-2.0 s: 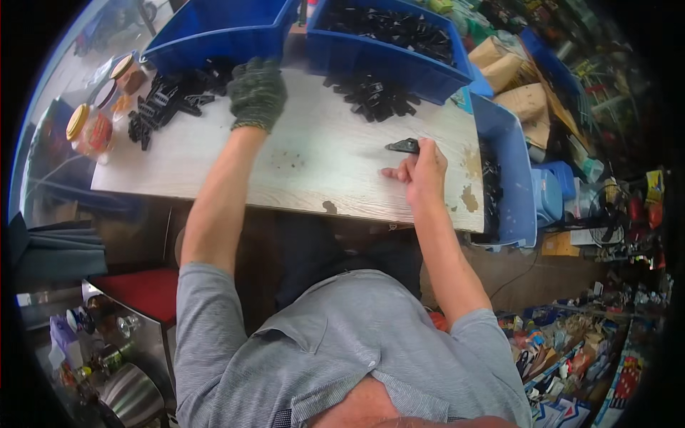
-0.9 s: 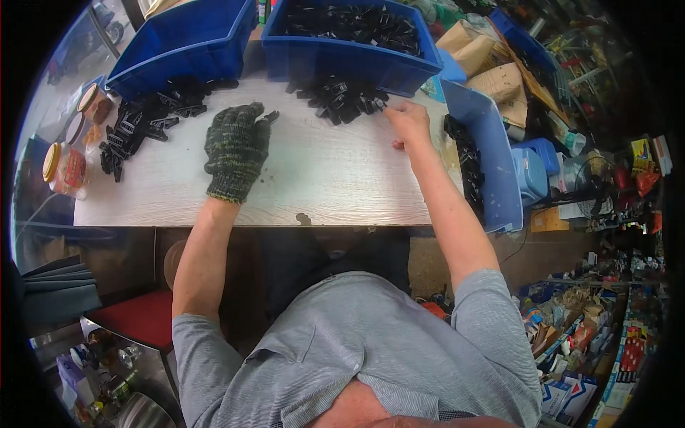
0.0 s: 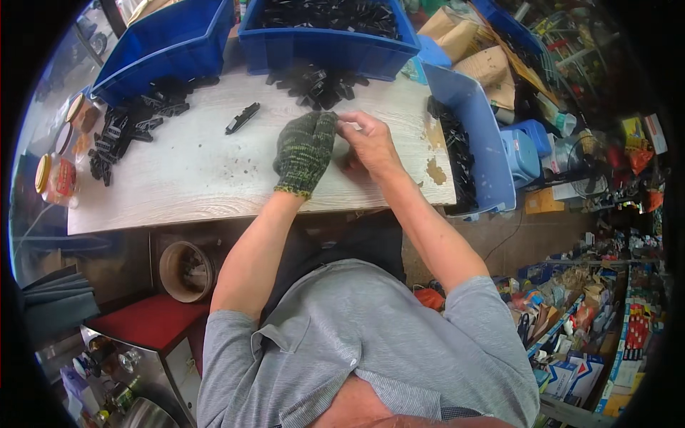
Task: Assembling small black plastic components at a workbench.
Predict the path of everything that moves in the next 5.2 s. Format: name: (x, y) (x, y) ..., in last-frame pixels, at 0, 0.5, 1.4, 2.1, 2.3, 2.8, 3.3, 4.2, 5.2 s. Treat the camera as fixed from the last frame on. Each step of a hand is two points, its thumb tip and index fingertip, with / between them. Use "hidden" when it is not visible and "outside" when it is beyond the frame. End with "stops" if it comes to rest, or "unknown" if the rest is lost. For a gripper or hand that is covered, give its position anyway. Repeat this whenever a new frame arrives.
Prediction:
small black plastic piece: (352, 112) (343, 126) hidden hidden hidden hidden hidden hidden hidden
long black plastic piece: (204, 81) (204, 81) (204, 81) (204, 81) (204, 81) (204, 81) (204, 81) (219, 84) (339, 135)
small black plastic piece: hidden hidden hidden hidden hidden (364, 87) (346, 125) (330, 129) (341, 124)
left hand: (330, 127)/(330, 124) (250, 111)/(237, 103) (344, 139)/(339, 117) (348, 142)/(341, 125) (350, 146)/(344, 128) (353, 145)/(346, 126) (330, 125)/(327, 107) (212, 84)/(208, 76) (324, 141)/(326, 130)
right hand: (341, 123)/(339, 131) (350, 118)/(340, 134) (360, 122)/(357, 142) (462, 103)/(454, 111) (429, 90)/(427, 96) (366, 82)/(375, 80) (351, 114)/(352, 126) (337, 116)/(329, 135) (353, 110)/(340, 127)

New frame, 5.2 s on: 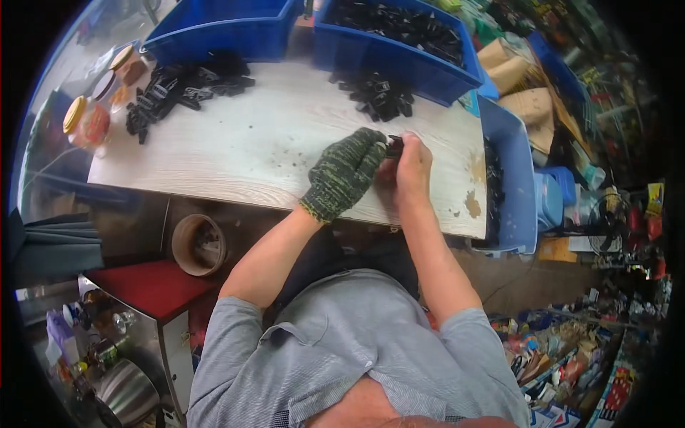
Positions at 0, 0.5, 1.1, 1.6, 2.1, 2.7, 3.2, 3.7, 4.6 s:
long black plastic piece: (392, 151) (398, 152) (440, 143) (468, 138) hidden hidden hidden hidden hidden
long black plastic piece: hidden hidden hidden hidden (324, 107) (286, 129) (286, 129) (307, 126) (387, 159)
small black plastic piece: hidden hidden hidden hidden hidden (412, 119) (393, 142) (380, 151) (392, 146)
left hand: (376, 153)/(380, 143) (384, 148)/(384, 132) (395, 151)/(392, 134) (238, 94)/(243, 76) (310, 124)/(322, 106) (340, 135)/(345, 117) (382, 147)/(384, 128) (315, 119)/(306, 101) (374, 157)/(374, 144)
right hand: (410, 129)/(394, 143) (411, 136)/(402, 155) (414, 139)/(404, 152) (483, 133)/(472, 140) (419, 114)/(422, 117) (415, 120)/(415, 127) (397, 138)/(389, 149) (389, 138)/(381, 154) (404, 140)/(392, 153)

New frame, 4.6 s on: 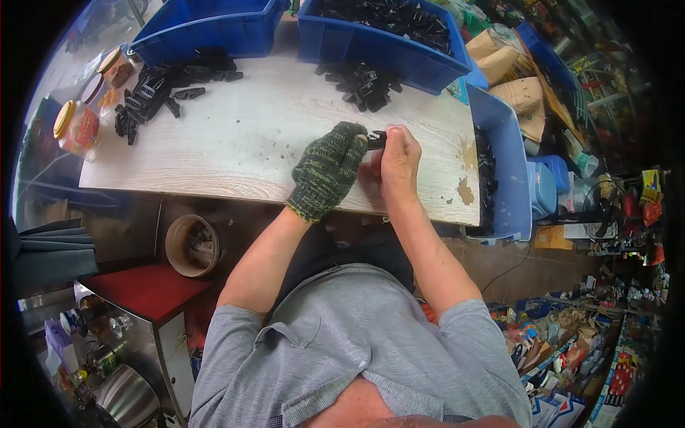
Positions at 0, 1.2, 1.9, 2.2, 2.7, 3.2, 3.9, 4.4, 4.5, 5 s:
long black plastic piece: (189, 93) (189, 93) (189, 93) hidden hidden hidden (256, 105) (322, 128) (364, 142) (379, 142)
left hand: (362, 144)/(363, 132) (353, 105)/(343, 102) (348, 124)/(349, 112) (208, 90)/(210, 73) (260, 103)/(273, 79) (257, 117)/(271, 93) (253, 109)/(247, 101) (313, 137)/(310, 126) (348, 144)/(347, 134) (362, 144)/(363, 127)
right hand: (393, 127)/(381, 140) (463, 120)/(450, 127) (389, 111)/(384, 129) (396, 111)/(385, 127) (402, 114)/(389, 130) (409, 115)/(391, 131) (405, 116)/(397, 134) (404, 117)/(390, 134) (404, 118)/(388, 135) (400, 122)/(388, 142)

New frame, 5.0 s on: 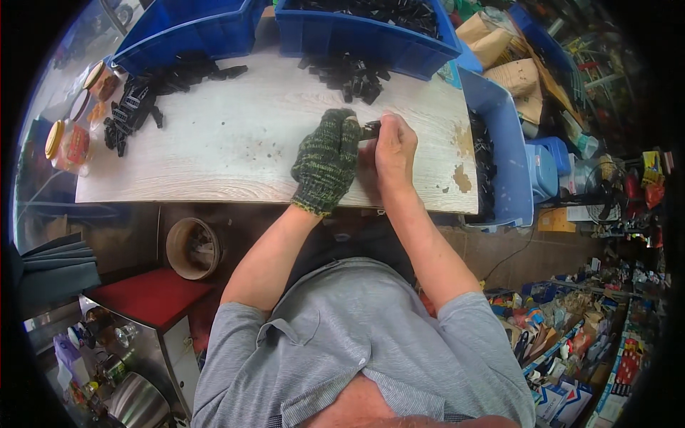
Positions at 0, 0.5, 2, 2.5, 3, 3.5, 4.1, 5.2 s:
long black plastic piece: (228, 73) (228, 73) (228, 73) (228, 73) (242, 68) (283, 87) (371, 138) hidden
small black plastic piece: hidden hidden hidden (375, 120) (380, 128) (387, 129) (379, 131) hidden
left hand: (352, 136)/(352, 119) (360, 133)/(359, 121) (347, 101)/(333, 86) (375, 132)/(368, 103) (237, 77)/(236, 58) (270, 103)/(268, 92) (356, 135)/(359, 121) (361, 152)/(356, 131)
right hand: (389, 112)/(378, 132) (392, 118)/(387, 139) (468, 114)/(455, 120) (380, 113)/(369, 125) (388, 116)/(378, 135) (396, 118)/(382, 136) (390, 126)/(379, 139) (389, 90)/(391, 94)

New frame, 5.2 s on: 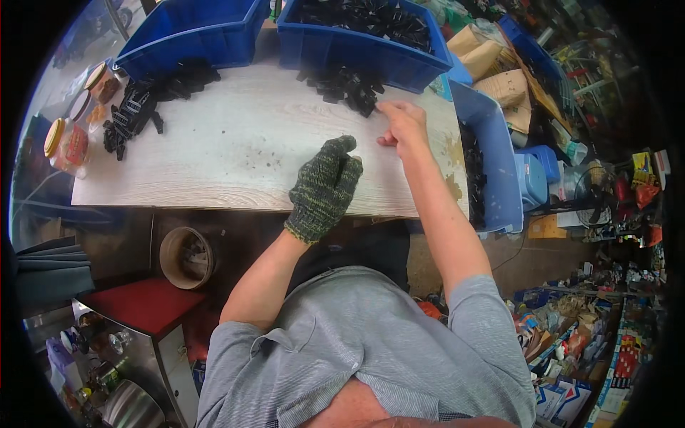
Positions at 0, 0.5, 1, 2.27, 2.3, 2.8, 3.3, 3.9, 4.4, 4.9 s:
small black plastic piece: hidden hidden (371, 104) hidden hidden hidden (346, 140) stops
left hand: (355, 162)/(351, 142) (357, 164)/(352, 144) (354, 161)/(349, 142) (355, 127)/(348, 106) (355, 128)/(349, 108) (342, 149)/(334, 128) (169, 117)/(161, 118) (191, 106)/(183, 103) (254, 107)/(253, 93) (253, 114)/(247, 109)
right hand: (382, 102)/(384, 106) (375, 100)/(377, 106) (373, 97)/(375, 102) (356, 116)/(353, 123) (357, 116)/(353, 124) (351, 123)/(341, 137) (353, 126)/(350, 150) (353, 125)/(350, 146) stops

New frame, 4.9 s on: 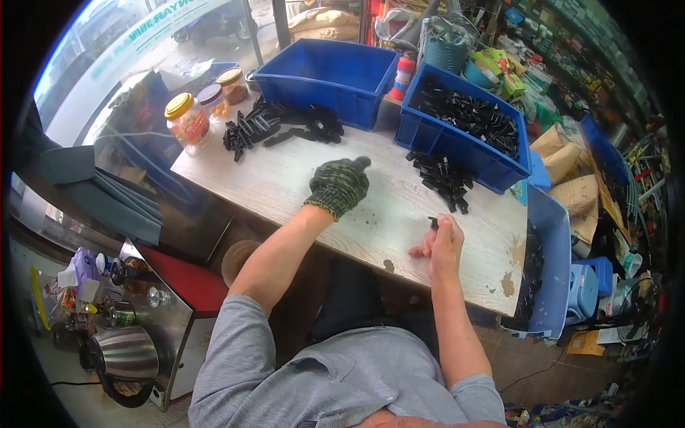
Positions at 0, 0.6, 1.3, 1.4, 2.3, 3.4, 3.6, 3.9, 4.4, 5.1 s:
long black plastic piece: (362, 163) (386, 200) (429, 229) (429, 230) (466, 226) hidden hidden hidden hidden hidden
long black plastic piece: hidden hidden hidden hidden hidden (338, 159) (349, 175) (355, 178) stops
small black plastic piece: hidden hidden hidden hidden hidden (462, 204) (471, 207) (470, 210) (438, 215) (432, 226)
left hand: (363, 175)/(359, 169) (374, 205)/(372, 195) (416, 223)/(418, 210) (414, 223)/(418, 209) (359, 169)/(360, 158) (333, 163)/(335, 154) (343, 173)/(345, 168) (347, 181)/(353, 175) (406, 221)/(402, 199) (400, 215)/(395, 196)
right hand: (444, 214)/(434, 226) (449, 216)/(437, 230) (446, 216)/(437, 231) (445, 217)/(439, 235) (481, 220)/(472, 232) (463, 203)/(469, 211) (473, 203)/(472, 213) (475, 207)/(471, 215) (444, 214)/(437, 220) (438, 216)/(434, 231)

